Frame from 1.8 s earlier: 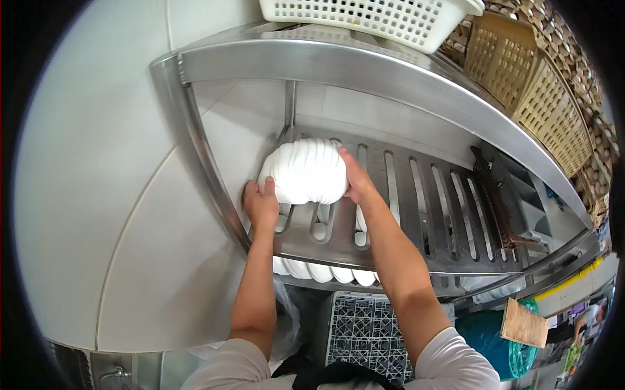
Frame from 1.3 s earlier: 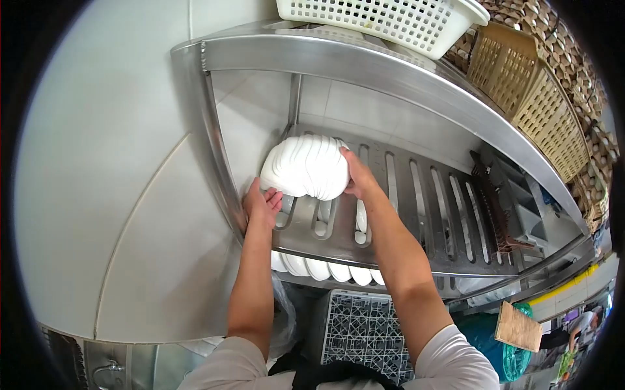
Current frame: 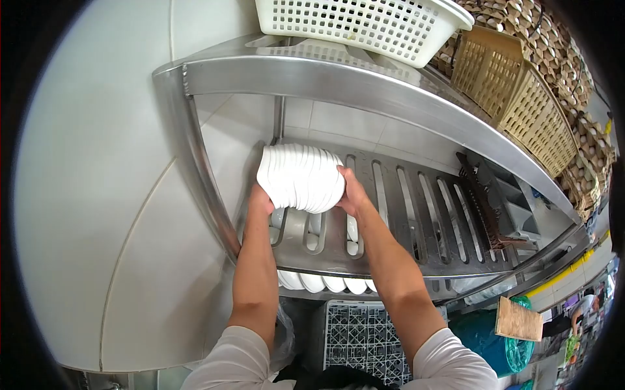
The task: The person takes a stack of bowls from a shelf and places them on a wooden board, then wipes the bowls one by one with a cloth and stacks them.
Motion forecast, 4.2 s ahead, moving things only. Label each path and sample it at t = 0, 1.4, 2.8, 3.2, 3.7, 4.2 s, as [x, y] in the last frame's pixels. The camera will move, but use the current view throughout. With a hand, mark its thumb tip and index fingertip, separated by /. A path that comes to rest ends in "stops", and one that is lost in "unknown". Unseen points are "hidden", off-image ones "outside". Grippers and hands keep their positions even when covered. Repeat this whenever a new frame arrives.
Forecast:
stack of white square bowls: [301, 178] [336, 293] outside [486, 389] [510, 351] [514, 311]
left hand: [270, 164]/[284, 163] [316, 279]/[326, 264] outside [493, 377]/[490, 379] [514, 342]/[511, 342] [519, 308]/[514, 309]
right hand: [338, 168]/[327, 173] [400, 291]/[386, 275] outside outside/[501, 383] [524, 346]/[520, 340] [523, 309]/[514, 307]

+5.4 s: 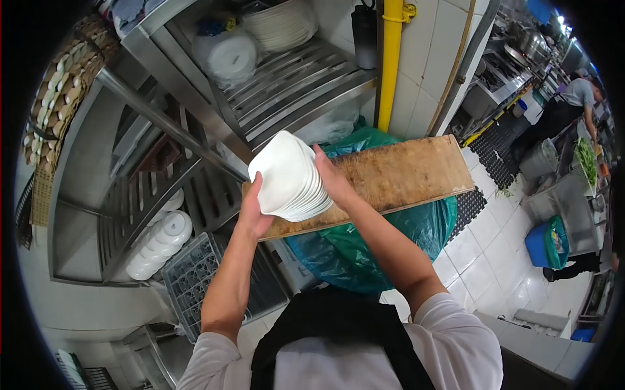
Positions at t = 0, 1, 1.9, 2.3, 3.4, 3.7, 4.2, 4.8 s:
grey-blue cloth: [131, 13] [131, 13] outside [90, 50] [251, 276] [268, 272] [267, 313] [329, 354]
left hand: [259, 173]/[279, 172] [255, 168]/[286, 168] outside unknown
right hand: [319, 152]/[314, 144] [332, 157]/[317, 155] [358, 259]/[353, 246] [365, 265]/[359, 249] [244, 269]/[239, 253] [266, 279]/[265, 256] [234, 371]/[249, 363] [343, 374]/[336, 353]

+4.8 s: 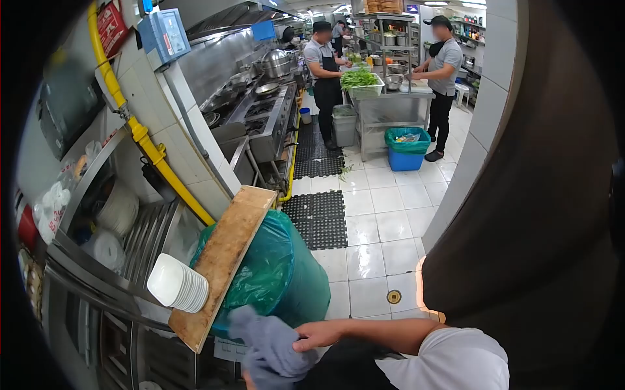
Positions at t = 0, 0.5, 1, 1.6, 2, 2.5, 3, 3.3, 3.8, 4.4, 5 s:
grey-blue cloth: [271, 348] [305, 316] [287, 353] [269, 352] [266, 352] [260, 354] [252, 335] [241, 330] [254, 332] [249, 313] [246, 280]
left hand: [266, 348]/[263, 327] [308, 351]/[305, 342] [259, 350]/[264, 334] [240, 365]/[235, 346] [259, 361]/[256, 337] [232, 364]/[218, 345] [202, 358]/[198, 347] [168, 350]/[179, 343] [197, 354]/[191, 345] [165, 329]/[162, 323] [175, 302]/[173, 297]
right hand: [291, 348]/[287, 349] [308, 325]/[293, 313] [297, 344]/[293, 345] [283, 330]/[279, 336] [277, 337]/[265, 341] [287, 322]/[274, 335] [280, 291]/[263, 270] [280, 280]/[261, 262] [306, 285]/[290, 270] [314, 277]/[300, 279] [234, 288]/[224, 279]

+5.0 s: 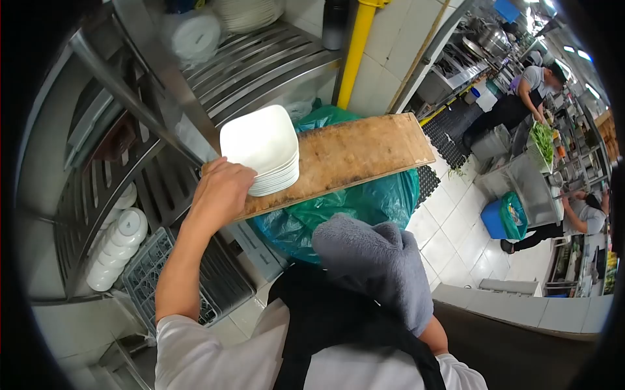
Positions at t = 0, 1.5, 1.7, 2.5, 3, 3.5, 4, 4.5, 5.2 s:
grey-blue cloth: [376, 265] [434, 197] [421, 215] [439, 222] [425, 229] [390, 237] [394, 229] [435, 266] [438, 265]
white square bowl: [258, 139] [416, 170] [396, 154] [393, 186] [358, 206] [365, 183] [342, 196] [351, 154] [356, 149]
left hand: [248, 184]/[250, 176] [399, 192]/[410, 169] [398, 191]/[409, 181] [337, 190]/[343, 181] [338, 195]/[356, 190] [343, 193]/[351, 180] [335, 197]/[339, 178] [335, 146]/[341, 143] [351, 147]/[337, 139]
right hand: [365, 275]/[362, 250] [408, 173]/[417, 140] [393, 206]/[406, 171] [412, 209]/[424, 175] [406, 229]/[415, 196] [373, 238]/[367, 217] [368, 218]/[367, 199] [417, 272]/[419, 246] [421, 276]/[433, 240]

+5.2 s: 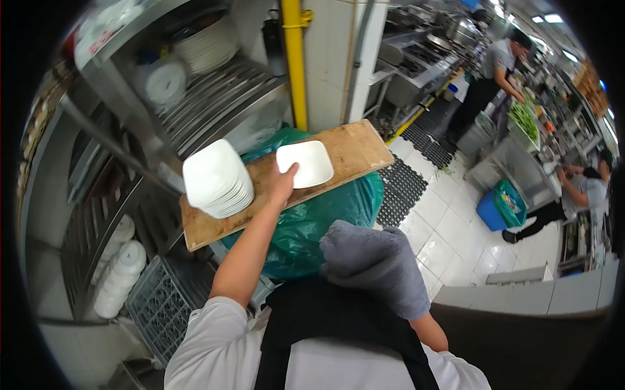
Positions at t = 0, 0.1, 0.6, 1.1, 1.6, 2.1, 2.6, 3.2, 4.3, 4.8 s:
grey-blue cloth: [376, 263] [371, 258] [372, 262] [375, 263] [401, 262] [431, 262] [360, 210] [347, 215] [330, 239] [324, 217]
white square bowl: hidden hidden [209, 168] [211, 168] [217, 169] [285, 184] [290, 179] [298, 173] [289, 194] [289, 238]
left hand: [297, 163]/[288, 157] [295, 168]/[284, 160] [216, 199]/[210, 186] [212, 204]/[213, 193] [209, 201]/[211, 183] [270, 213]/[266, 181] [337, 245]/[348, 237] [303, 203]/[323, 190] [267, 201]/[298, 196] [276, 205]/[300, 198]
right hand: [354, 275]/[368, 238] [349, 272]/[364, 231] [339, 271]/[360, 262] [339, 273]/[359, 259] [358, 284]/[366, 265] [397, 275]/[410, 257] [338, 220]/[337, 178] [310, 227]/[318, 181] [316, 231]/[314, 217] [301, 210]/[299, 188]

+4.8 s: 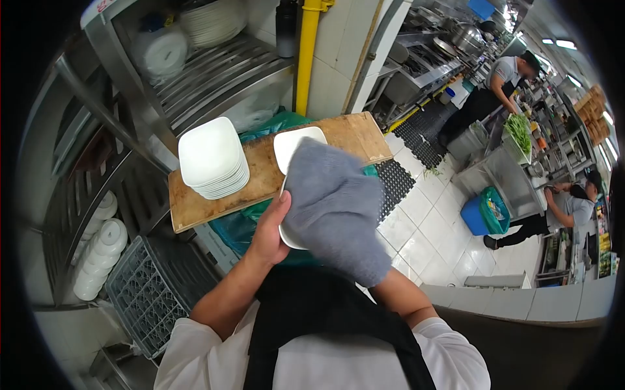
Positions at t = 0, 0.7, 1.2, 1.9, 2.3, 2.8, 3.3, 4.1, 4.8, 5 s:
grey-blue cloth: [334, 208] [332, 216] [373, 251] [387, 266] [377, 249] [396, 251] [396, 254] [368, 236] [328, 205] [315, 213]
white square bowl: [291, 226] [278, 199] [286, 163] [298, 150] [302, 150] [300, 145] stops
white square bowl: hidden hidden hidden hidden hidden [212, 147] [216, 149] [257, 188] [272, 206] [265, 197]
left hand: [280, 191]/[304, 185] [276, 202]/[285, 179] [269, 163]/[272, 152] [282, 148]/[279, 149] [287, 149]/[275, 153] [204, 192]/[207, 177] [208, 189]/[211, 169] [252, 204]/[261, 188] [260, 217]/[276, 201] [251, 195]/[271, 181]
right hand: [311, 198]/[311, 175] [312, 210]/[310, 197] [355, 247]/[348, 242] [371, 262]/[360, 242] [352, 258]/[337, 233] [370, 262]/[372, 246] [370, 266]/[374, 256] [333, 242]/[331, 212] [277, 211]/[281, 162] [274, 229]/[283, 183]

